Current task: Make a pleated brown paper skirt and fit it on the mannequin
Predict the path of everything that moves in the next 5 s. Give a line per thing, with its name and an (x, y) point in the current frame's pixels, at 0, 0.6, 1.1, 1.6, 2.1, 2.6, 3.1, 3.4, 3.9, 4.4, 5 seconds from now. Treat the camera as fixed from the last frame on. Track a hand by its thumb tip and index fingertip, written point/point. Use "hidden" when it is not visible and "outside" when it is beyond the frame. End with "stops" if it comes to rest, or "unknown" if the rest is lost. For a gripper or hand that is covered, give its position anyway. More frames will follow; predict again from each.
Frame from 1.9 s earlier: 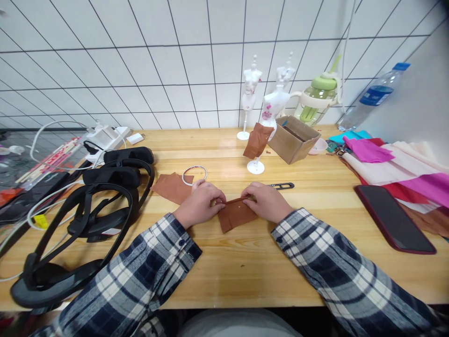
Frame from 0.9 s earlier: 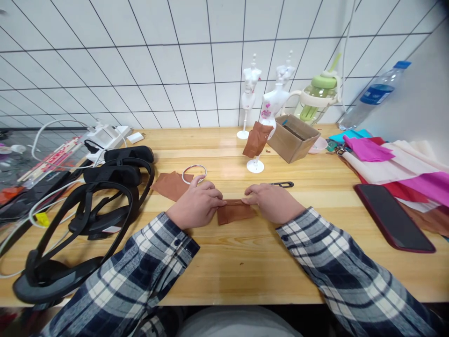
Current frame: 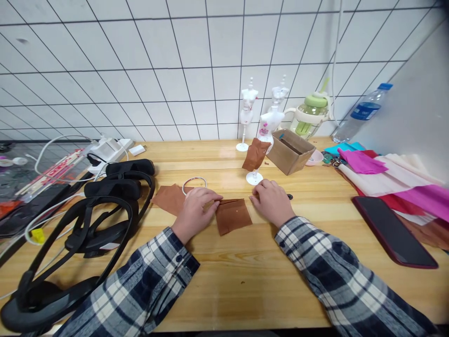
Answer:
black thread snips: (289, 197) (289, 197) (270, 199) (242, 200) (234, 210) stops
left hand: (218, 202)/(222, 199) (234, 216)/(236, 214) (226, 208)/(226, 210) (224, 203)/(226, 206) (227, 206)/(227, 209) (228, 209)/(228, 211) stops
right hand: (251, 196)/(255, 196) (241, 214)/(239, 215) (266, 197)/(265, 192) (243, 203)/(245, 207) (237, 206)/(235, 214) (235, 208)/(234, 216) stops

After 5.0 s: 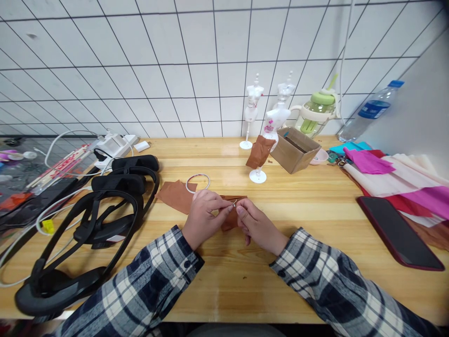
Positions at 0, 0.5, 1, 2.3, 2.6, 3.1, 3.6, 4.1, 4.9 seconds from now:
brown paper sheet for pleating: (230, 219) (230, 219) (230, 219) (230, 219) (237, 213) (232, 226) (228, 230) (227, 227) (228, 231)
black thread snips: (236, 205) (235, 206) (267, 191) (279, 203) stops
left hand: (232, 206)/(233, 208) (232, 207)/(233, 208) (231, 204)/(232, 204) (234, 214)/(239, 215) (228, 206)/(233, 195) (238, 214)/(238, 200) (234, 214)/(235, 215) (232, 211)/(234, 212) (235, 214)/(236, 215)
right hand: (235, 207)/(236, 214) (236, 207)/(237, 214) (263, 192)/(268, 191) (240, 214)/(241, 216) (252, 199)/(250, 179) (244, 210)/(240, 181) (242, 215)/(237, 189) (240, 211)/(240, 210) (242, 212)/(241, 214)

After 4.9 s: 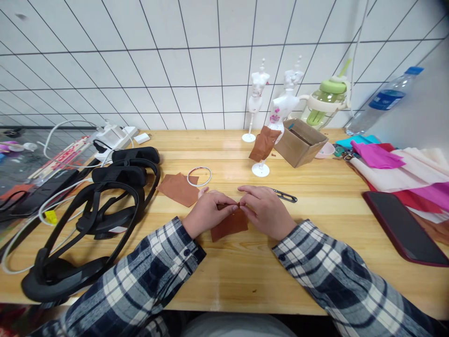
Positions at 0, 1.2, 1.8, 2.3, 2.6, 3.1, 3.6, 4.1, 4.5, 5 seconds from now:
brown paper sheet for pleating: (230, 224) (237, 222) (236, 214) (236, 217) (238, 217) (238, 212) (236, 198) stops
left hand: (237, 207)/(238, 208) (231, 207)/(234, 203) (225, 202)/(228, 204) (227, 203)/(232, 208) (225, 209)/(232, 212) (232, 202)/(233, 183) (235, 211)/(236, 195) (231, 208)/(233, 208) (229, 208)/(229, 209) (229, 203)/(228, 204)
right hand: (244, 205)/(242, 207) (248, 202)/(246, 202) (249, 202)/(244, 190) (252, 202)/(246, 204) (254, 201)/(247, 203) (252, 202)/(251, 203) stops

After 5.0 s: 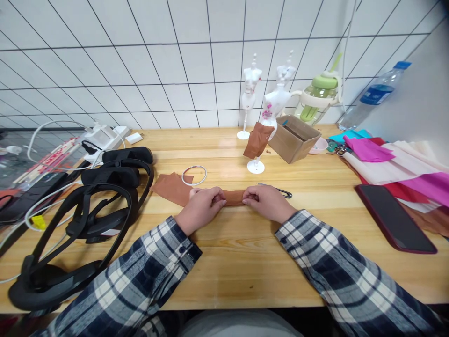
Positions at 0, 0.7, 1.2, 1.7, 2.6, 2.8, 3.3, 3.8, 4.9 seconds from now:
brown paper sheet for pleating: (234, 198) (234, 197) (232, 196) (233, 198) (233, 207) (232, 207) (234, 205) (235, 205) (236, 197)
left hand: (225, 201)/(224, 202) (224, 200)/(225, 201) (228, 204)/(230, 204) (227, 202)/(229, 203) (222, 200)/(225, 202) (222, 200)/(225, 202) (221, 200)/(226, 200) (220, 205)/(227, 207) (234, 199)/(233, 192)
right hand: (245, 201)/(245, 202) (245, 201)/(247, 198) (243, 204)/(241, 203) (245, 199)/(242, 200) (244, 200)/(240, 198) (245, 201)/(241, 198) (250, 200)/(245, 200) (256, 201)/(247, 206) (261, 185)/(253, 186)

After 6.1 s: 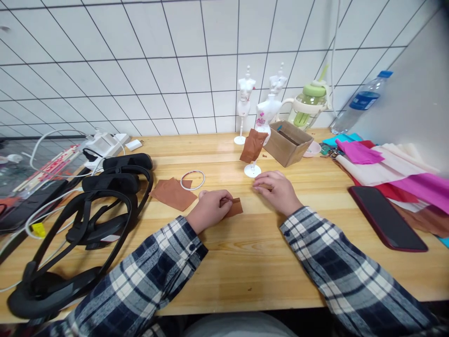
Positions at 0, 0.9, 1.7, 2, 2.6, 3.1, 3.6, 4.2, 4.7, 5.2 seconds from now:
brown paper sheet for pleating: (234, 207) (229, 215) (231, 212) (231, 211) (233, 207) (235, 207) (236, 207) (236, 207) (233, 199) (238, 202)
left hand: (231, 202)/(233, 204) (236, 204)/(237, 204) (236, 203)/(236, 205) (235, 204)/(236, 205) (224, 201)/(226, 201) (223, 202)/(225, 204) (224, 203)/(229, 208) (230, 208)/(231, 207) (232, 208)/(231, 188) (230, 206)/(231, 207)
right hand: (255, 187)/(253, 187) (242, 200)/(238, 202) (240, 202)/(237, 201) (242, 200)/(238, 197) (247, 198)/(243, 198) (251, 200)/(244, 201) (251, 201)/(243, 205) (245, 206)/(244, 205) (248, 198)/(249, 199) (245, 206)/(242, 200)

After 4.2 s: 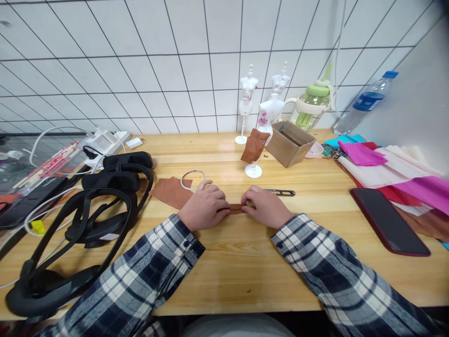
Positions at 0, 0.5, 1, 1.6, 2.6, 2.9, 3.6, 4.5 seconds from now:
left hand: (230, 208)/(231, 207) (232, 208)/(231, 188) (230, 206)/(231, 207) (227, 203)/(228, 204) (227, 200)/(227, 203) (228, 200)/(228, 203) (228, 198)/(231, 196) (231, 201)/(231, 203)
right hand: (245, 207)/(244, 205) (248, 199)/(249, 200) (245, 206)/(242, 201) (247, 201)/(244, 201) (243, 207)/(239, 205) (246, 201)/(243, 203) (245, 201)/(241, 199) (241, 203)/(236, 198)

